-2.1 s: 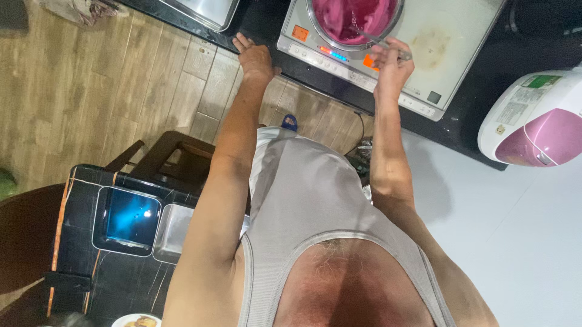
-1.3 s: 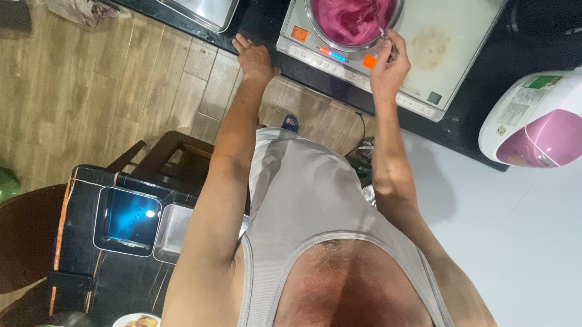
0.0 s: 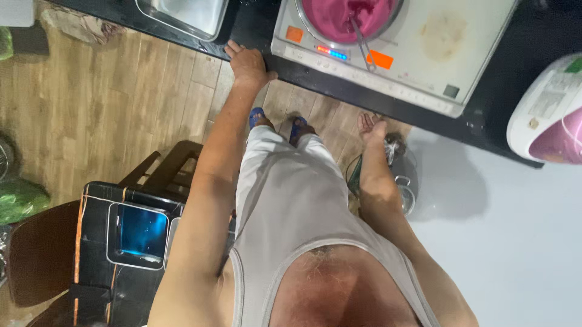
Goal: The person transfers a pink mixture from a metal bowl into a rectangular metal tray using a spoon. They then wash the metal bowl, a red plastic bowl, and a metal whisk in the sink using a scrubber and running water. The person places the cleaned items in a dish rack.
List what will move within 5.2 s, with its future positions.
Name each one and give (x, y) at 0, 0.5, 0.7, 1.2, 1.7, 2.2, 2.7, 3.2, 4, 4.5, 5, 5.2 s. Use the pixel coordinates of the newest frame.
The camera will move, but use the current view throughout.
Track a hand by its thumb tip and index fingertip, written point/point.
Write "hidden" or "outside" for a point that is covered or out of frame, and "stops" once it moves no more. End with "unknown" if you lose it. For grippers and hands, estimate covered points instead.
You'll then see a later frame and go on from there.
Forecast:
right hand: (384, 113)/(371, 111) (388, 102)/(368, 102) (393, 105)/(378, 102) (399, 102)/(388, 108) (401, 106)/(387, 105) (400, 106)/(385, 105) (399, 102)/(386, 106) (393, 105)/(390, 101) (392, 113)/(387, 101) (386, 118)/(382, 109) (344, 83)/(368, 68) (353, 51)/(380, 44)

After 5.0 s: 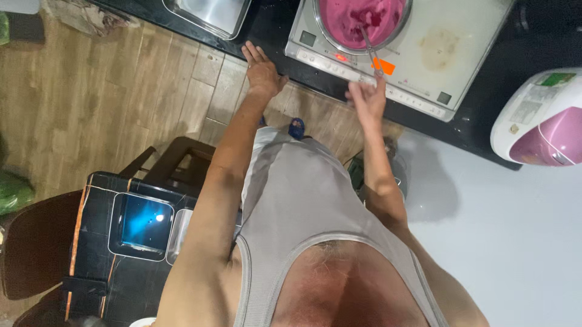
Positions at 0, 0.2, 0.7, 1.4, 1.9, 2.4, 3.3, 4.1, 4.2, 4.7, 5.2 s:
round metal bowl: (362, 15) (362, 15) (364, 11) (365, 6) (361, 8) outside outside outside outside outside outside
long metal spoon: (370, 48) (369, 48) (396, 38) (397, 15) (395, 3) outside outside outside outside outside outside
left hand: (287, 80)/(260, 51) (290, 76)/(269, 55) (329, 27)/(311, 14) (326, 24)/(320, 16) (316, 29)/(313, 20) (261, 29)/(255, 20) (194, 15)/(191, 9) (180, 8)/(181, 5) (180, 8)/(181, 4) (180, 5)/outside (176, 5)/outside
right hand: (355, 85)/(375, 73) (366, 57)/(388, 53) (405, 35)/(407, 34) (412, 9)/(404, 5) outside outside outside outside outside outside outside

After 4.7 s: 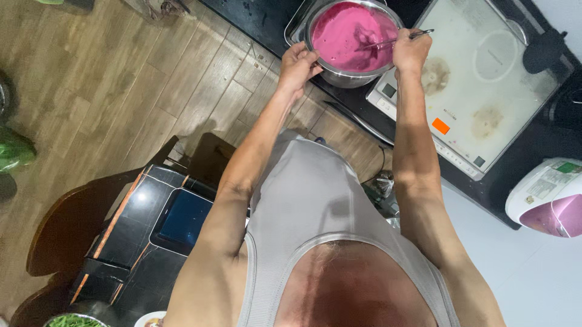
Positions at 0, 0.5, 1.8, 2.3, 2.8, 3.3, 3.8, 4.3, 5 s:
long metal spoon: (389, 42) (388, 41) (392, 39) (395, 40) (397, 38) (398, 35) (398, 32) (400, 33) (396, 41)
left hand: (316, 51)/(315, 42) (314, 50)/(316, 40) (317, 51)/(321, 49) (319, 52)/(323, 52) (321, 56)/(323, 55) (321, 56)/(322, 57) (321, 54)/(323, 56) (321, 53)/(323, 56) (325, 63)/(326, 64)
right hand: (405, 32)/(401, 37) (402, 31)/(398, 40) (405, 27)/(404, 35) (410, 27)/(410, 34) (411, 26)/(409, 36) (411, 22)/(411, 33) (412, 17)/(412, 28) (414, 15)/(417, 23) (415, 28)/(412, 29)

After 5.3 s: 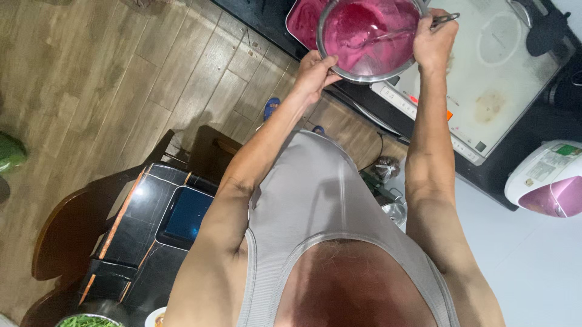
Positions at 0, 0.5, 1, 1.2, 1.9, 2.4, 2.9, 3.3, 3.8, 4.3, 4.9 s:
round metal bowl: (373, 35) (375, 37) (372, 30) (376, 28) (373, 20) (368, 17) (373, 18) (380, 13) (403, 10) (420, 11) (322, 103)
long metal spoon: (406, 32) (404, 36) (402, 31) (410, 25) outside outside outside outside outside outside (334, 77)
left hand: (335, 57)/(331, 57) (342, 60)/(341, 55) (339, 56)/(338, 51) (344, 57)/(342, 53) (332, 48)/(341, 53) (329, 48)/(339, 51) (333, 48)/(342, 52) (349, 48)/(346, 48) (375, 51)/(369, 47) (391, 56)/(384, 55) (326, 149)/(314, 139)
right hand: (428, 16)/(425, 16) (429, 20)/(423, 20) (427, 16)/(421, 15) (431, 4)/(427, 6) outside outside outside outside outside outside (347, 54)/(336, 50)

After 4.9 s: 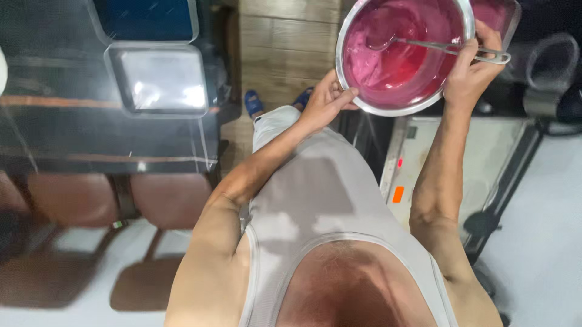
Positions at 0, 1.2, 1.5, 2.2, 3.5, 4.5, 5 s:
round metal bowl: (406, 51) (183, 112) (179, 114) (168, 119) (172, 114) stops
long metal spoon: (436, 46) (191, 103) (176, 107) (185, 100) (185, 95) (183, 96) hidden
left hand: (355, 90)/(355, 73) (180, 134)/(178, 128) (171, 135)/(171, 130) (151, 128)/(149, 125) (154, 113)/(153, 119) (161, 111)/(155, 112) (163, 115)/(157, 112)
right hand: (473, 41)/(473, 25) (204, 102)/(196, 99) (196, 108)/(186, 109) (193, 100)/(185, 99) (189, 95)/(180, 93) stops

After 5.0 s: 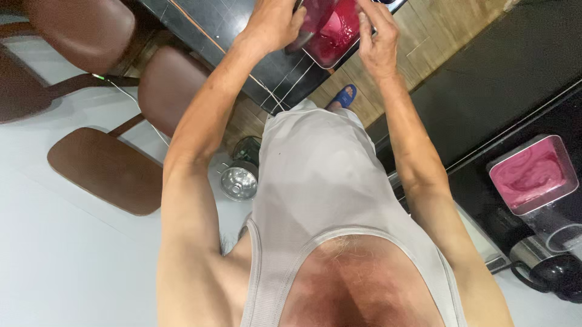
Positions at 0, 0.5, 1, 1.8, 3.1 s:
round metal bowl: (311, 16) (310, 6) (315, 15) (312, 16) (304, 5)
left hand: (304, 12)/(299, 2) (303, 22)/(303, 9) (301, 35)/(302, 26) (294, 25)/(301, 15) (286, 12)/(292, 2)
right hand: (364, 15)/outside (360, 27)/(357, 8) (361, 33)/(360, 14) (361, 36)/(359, 20) (358, 33)/(355, 19)

